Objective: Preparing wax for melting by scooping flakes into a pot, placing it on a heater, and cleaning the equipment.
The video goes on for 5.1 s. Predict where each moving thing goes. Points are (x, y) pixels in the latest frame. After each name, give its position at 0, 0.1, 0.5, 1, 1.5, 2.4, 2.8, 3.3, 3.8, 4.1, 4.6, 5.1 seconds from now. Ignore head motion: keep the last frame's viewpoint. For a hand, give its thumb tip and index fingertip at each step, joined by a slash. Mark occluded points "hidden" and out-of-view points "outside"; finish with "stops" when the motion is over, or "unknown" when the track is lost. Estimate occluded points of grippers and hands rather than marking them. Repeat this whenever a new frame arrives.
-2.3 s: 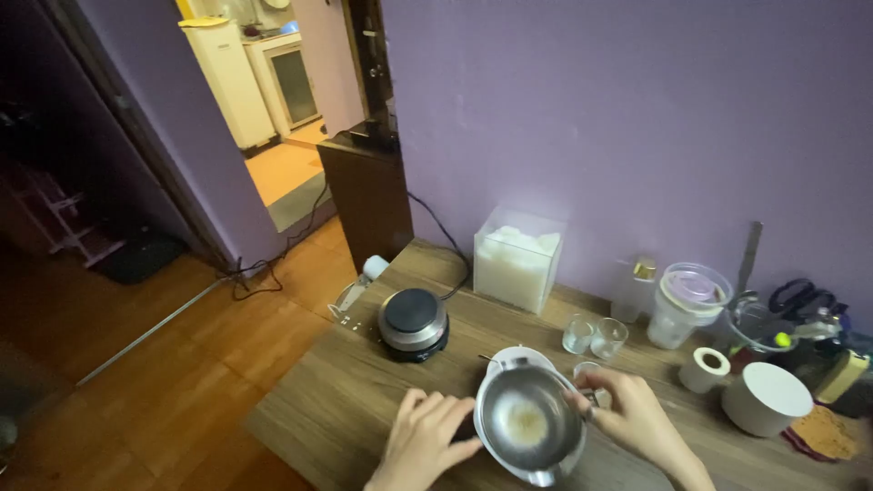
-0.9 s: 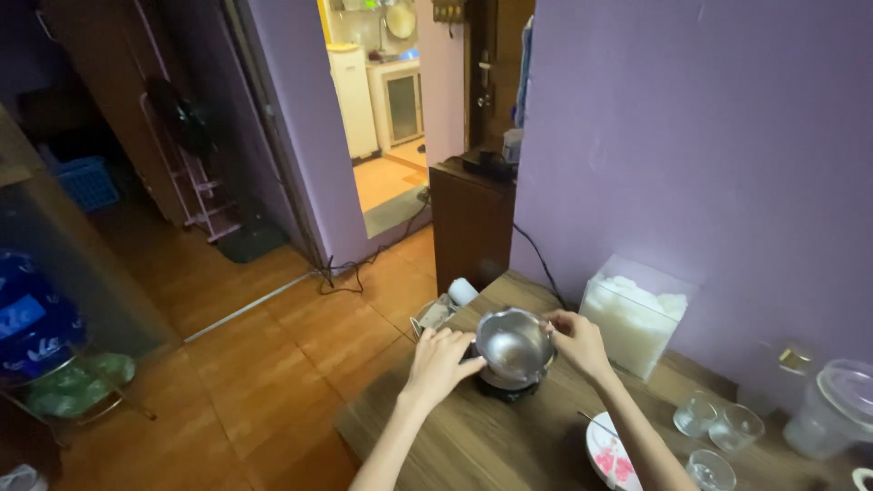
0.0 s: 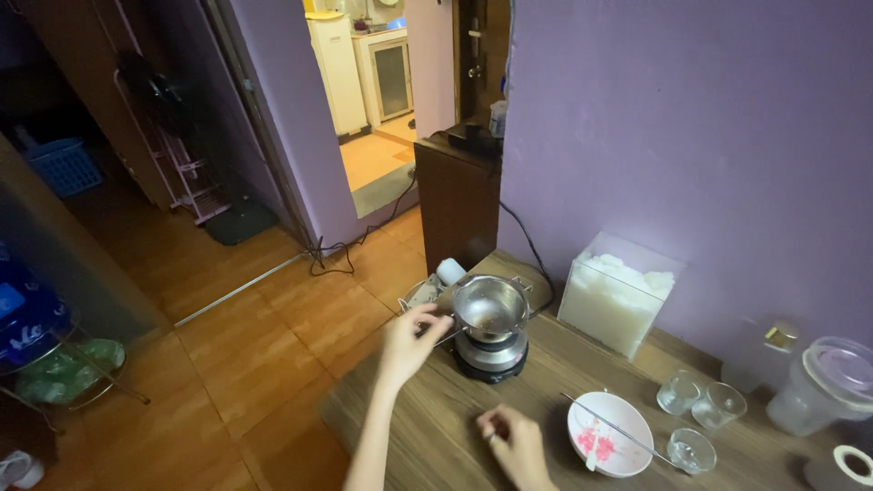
left hand: (448, 320)/(445, 326) (416, 323)/(423, 312) (440, 373)/(444, 363) (467, 385)/(456, 356) (467, 386)/(456, 357) (478, 386)/(452, 350) (503, 384)/(449, 353) stops
right hand: (493, 432)/(482, 430) (495, 410)/(498, 415) (497, 392)/(501, 390) (486, 383)/(506, 389) (491, 385)/(506, 387) (481, 389)/(527, 343) (504, 394)/(525, 344) (508, 394)/(525, 347) stops

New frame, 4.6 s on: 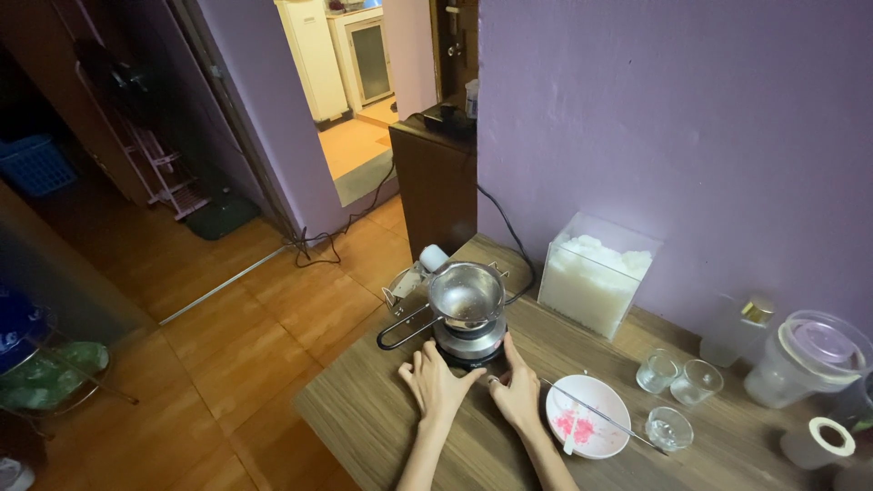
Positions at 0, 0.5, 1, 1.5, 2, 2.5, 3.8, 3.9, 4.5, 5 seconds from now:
left hand: (484, 372)/(434, 347) (486, 374)/(434, 348) (482, 373)/(435, 347) (470, 368)/(430, 340) (469, 370)/(465, 392) (443, 350)/(425, 340) (446, 334)/(412, 314) (452, 348)/(421, 327) (439, 361)/(416, 347) (452, 369)/(432, 348)
right hand: (495, 382)/(506, 332) (495, 381)/(508, 334) (497, 381)/(507, 335) (498, 379)/(511, 337) (501, 386)/(510, 345) (500, 392)/(500, 361) (497, 392)/(499, 361) (497, 392)/(499, 363) (490, 399)/(511, 339) (488, 398)/(515, 342)

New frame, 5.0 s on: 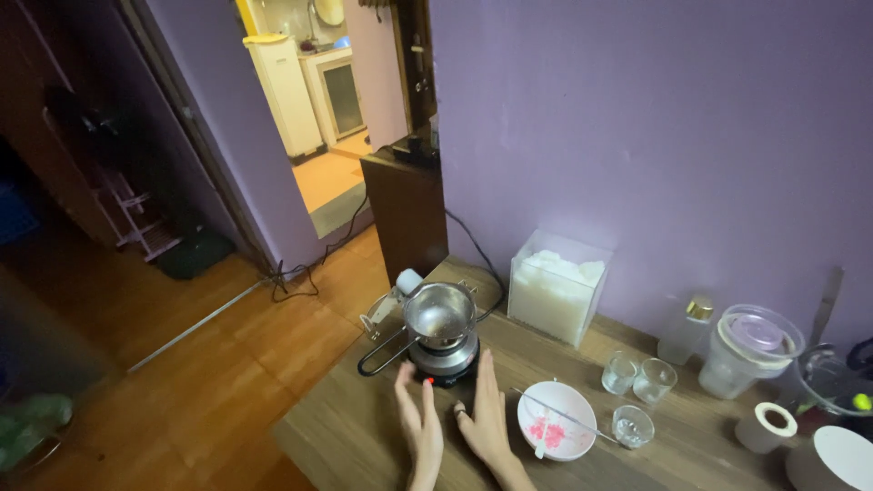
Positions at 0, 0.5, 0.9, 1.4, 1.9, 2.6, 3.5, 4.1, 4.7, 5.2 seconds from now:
long metal stirring spoon: (570, 419) (570, 419) (570, 419) (564, 417) (587, 437) (660, 478) (606, 439) (603, 435) (602, 447) (601, 445)
left hand: (424, 383)/(404, 365) (455, 378)/(457, 379) (462, 380)/(475, 399) (486, 395)/(489, 419) (502, 418)/(509, 393) (566, 476)/(527, 372) (559, 471)/(538, 386) stops
right hand: (462, 410)/(484, 354) (468, 456)/(461, 398) (547, 442)/(539, 436) (577, 426)/(571, 421) (604, 458)/(570, 442) (631, 452)/(628, 440) (593, 451)/(587, 439) (588, 443)/(587, 428) (602, 457)/(606, 457) (604, 457)/(599, 453)

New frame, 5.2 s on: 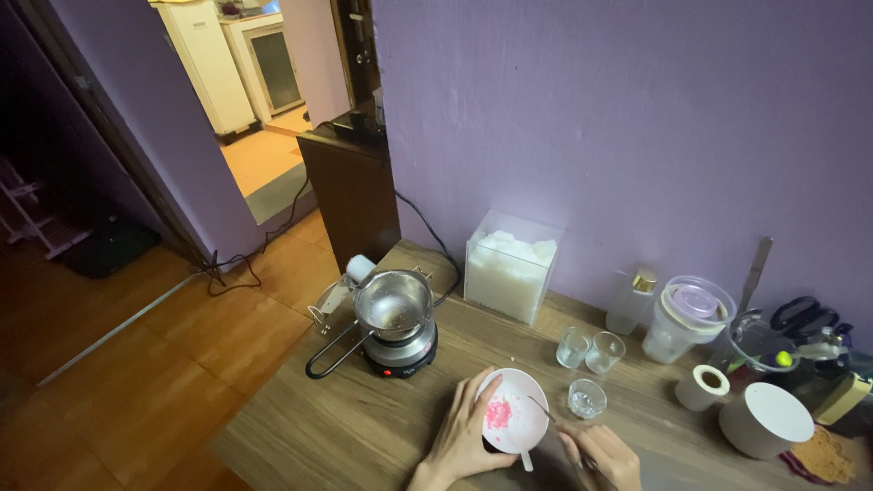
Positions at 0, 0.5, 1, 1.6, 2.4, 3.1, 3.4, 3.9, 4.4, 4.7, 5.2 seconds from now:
long metal stirring spoon: (569, 439) (603, 435) (599, 437) (594, 438) (599, 407) stops
small white plastic spoon: (525, 457) (525, 457) (525, 457) (525, 457) (525, 457) (531, 412) (538, 419) (533, 429) (537, 418) (539, 417) (535, 426)
left hand: (516, 456)/(499, 377) (513, 453)/(495, 373) (516, 455)/(496, 372) (517, 457)/(499, 373) (525, 456)/(496, 382) (528, 469)/(500, 389) (528, 468)/(502, 386) stops
right hand: (563, 435)/(558, 432) (594, 447)/(595, 430) (578, 460)/(594, 454) (597, 467)/(586, 458) (546, 471)/(533, 446) (552, 436)/(531, 400) (549, 421)/(537, 417) (535, 445)/(527, 431) (541, 432)/(530, 413) (541, 430)/(531, 410) (537, 444)/(525, 431)

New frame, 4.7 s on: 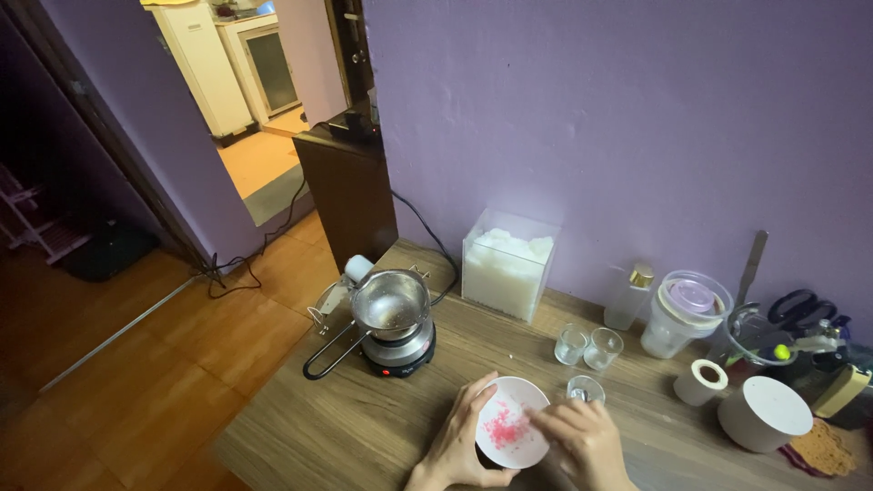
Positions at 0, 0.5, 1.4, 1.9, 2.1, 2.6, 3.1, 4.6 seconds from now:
small white plastic spoon: (522, 415) (518, 425) (509, 439) (508, 440) (511, 436) (519, 447) (516, 434) (520, 441)
left hand: (516, 467)/(495, 388) (516, 468)/(493, 388) (520, 473)/(499, 395) (517, 470)/(494, 396) (518, 474)/(498, 397) (522, 476)/(502, 399) stops
right hand: (536, 427)/(526, 407) (532, 441)/(520, 428) (528, 455)/(520, 447) (532, 460)/(520, 451) (526, 459)/(516, 444) (531, 465)/(523, 454) (527, 454)/(519, 439) (527, 459)/(523, 445)

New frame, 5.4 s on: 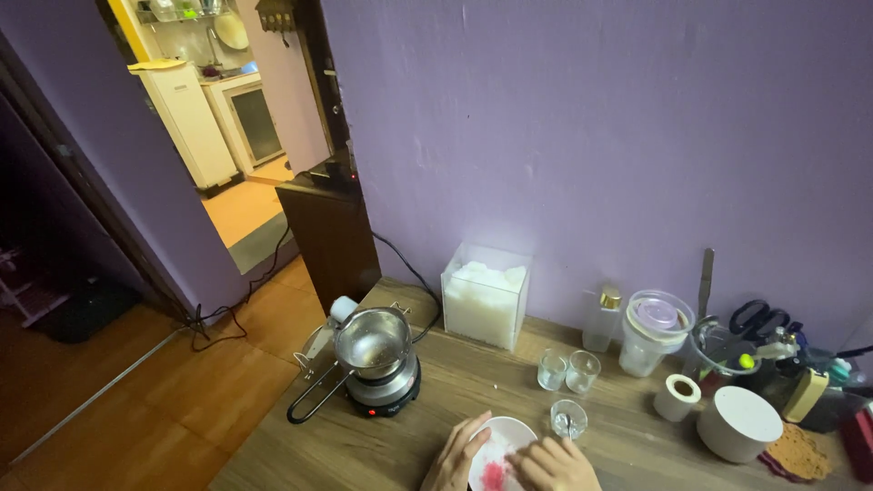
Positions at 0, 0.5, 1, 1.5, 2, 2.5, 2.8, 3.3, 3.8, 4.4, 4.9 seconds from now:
small white plastic spoon: (503, 457) (498, 457) (504, 467) (505, 474) (504, 468) (507, 465) (507, 472) (513, 452) (516, 469) (514, 475) (512, 479)
left hand: (497, 479)/(489, 432) (496, 472)/(488, 432) (492, 470)/(487, 431) (485, 465)/(487, 431) (499, 487)/(486, 431) outside/(484, 430) outside/(486, 431) outside/(483, 430) (512, 489)/(482, 430) (501, 481)/(485, 430) outside/(485, 429)
right hand: (508, 463)/(518, 459) (503, 468)/(504, 460) (507, 476)/(513, 469) (506, 486)/(513, 481) (512, 482)/(519, 479) (511, 477)/(512, 463) (511, 484)/(521, 482) (525, 464)/(529, 460) (522, 479)/(530, 475) (518, 479)/(525, 478) (519, 484)/(524, 478)

